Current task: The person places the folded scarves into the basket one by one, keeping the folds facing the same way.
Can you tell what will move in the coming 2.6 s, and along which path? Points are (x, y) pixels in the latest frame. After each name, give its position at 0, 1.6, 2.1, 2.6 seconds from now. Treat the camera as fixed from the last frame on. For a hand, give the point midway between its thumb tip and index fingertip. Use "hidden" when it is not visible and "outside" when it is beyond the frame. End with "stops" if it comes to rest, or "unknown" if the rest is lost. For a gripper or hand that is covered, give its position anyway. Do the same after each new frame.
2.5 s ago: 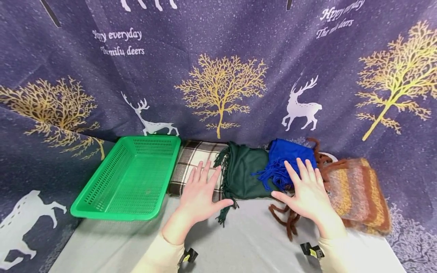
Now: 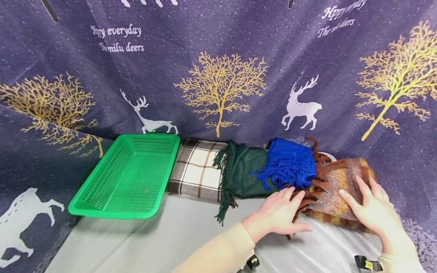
left hand: (309, 210) (315, 205) (315, 200) (314, 199)
right hand: (353, 183) (370, 184) (364, 184) (364, 187)

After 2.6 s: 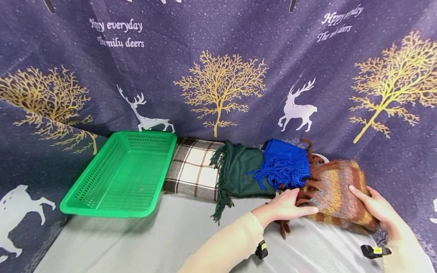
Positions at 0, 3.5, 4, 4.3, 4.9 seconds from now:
brown and orange striped scarf: (341, 193) (322, 169) (292, 166) (277, 165) (252, 162)
left hand: (309, 199) (288, 164) (259, 164) (243, 164) (221, 165)
right hand: (356, 187) (346, 166) (316, 162) (301, 159) (276, 157)

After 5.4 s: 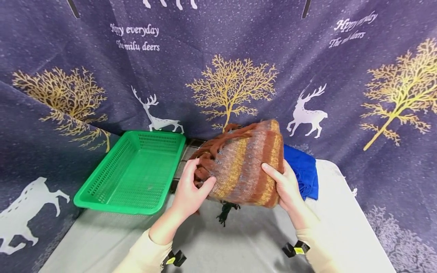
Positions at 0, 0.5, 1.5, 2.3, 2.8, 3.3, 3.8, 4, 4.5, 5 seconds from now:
brown and orange striped scarf: (241, 164) (218, 161) (180, 155) (150, 141) (136, 149) (132, 161) (130, 163) (131, 164) (135, 168) (136, 169)
left hand: (210, 170) (186, 169) (140, 161) (106, 145) (95, 148) (94, 157) (91, 166) (92, 167) (98, 165) (102, 169)
right hand: (265, 160) (240, 155) (204, 144) (177, 131) (162, 140) (156, 151) (153, 157) (154, 158) (158, 156) (156, 164)

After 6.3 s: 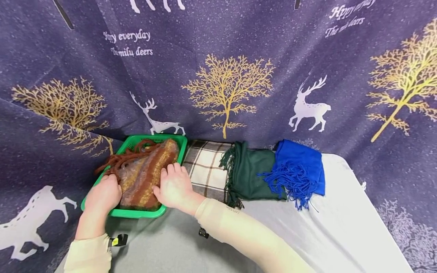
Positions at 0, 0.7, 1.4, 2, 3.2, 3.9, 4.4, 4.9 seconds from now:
left hand: (111, 185) (111, 185) (107, 183) (129, 171) (192, 167) (228, 170) (243, 170) (256, 172)
right hand: (158, 179) (159, 179) (160, 180) (170, 179) (225, 170) (253, 172) (276, 177) (297, 175)

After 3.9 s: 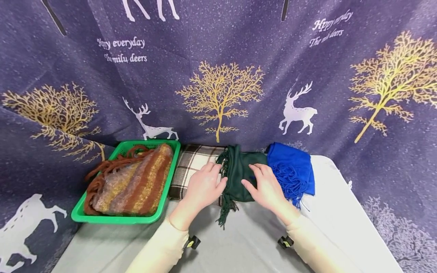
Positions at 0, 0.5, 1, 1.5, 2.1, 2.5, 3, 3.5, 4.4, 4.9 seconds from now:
left hand: (223, 172) (237, 172) (249, 174) (258, 177) (267, 176) (266, 173) (266, 171) (270, 169) (271, 168) (275, 171)
right hand: (246, 174) (268, 178) (288, 176) (299, 173) (304, 171) (307, 171) (310, 171) (306, 173) (302, 173) (301, 173)

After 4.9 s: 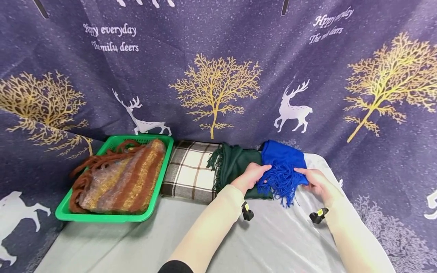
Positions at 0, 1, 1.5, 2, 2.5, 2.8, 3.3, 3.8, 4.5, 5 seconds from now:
blue fringed scarf: (282, 169) (283, 170) (282, 170) (282, 171) (282, 171) (283, 170) (273, 169) (251, 170) (216, 169) (187, 168)
left hand: (269, 169) (268, 168) (267, 164) (267, 167) (268, 164) (269, 161) (260, 159) (236, 159) (198, 160) (167, 160)
right hand: (295, 172) (298, 172) (295, 173) (294, 171) (298, 166) (297, 165) (288, 163) (266, 165) (231, 160) (202, 161)

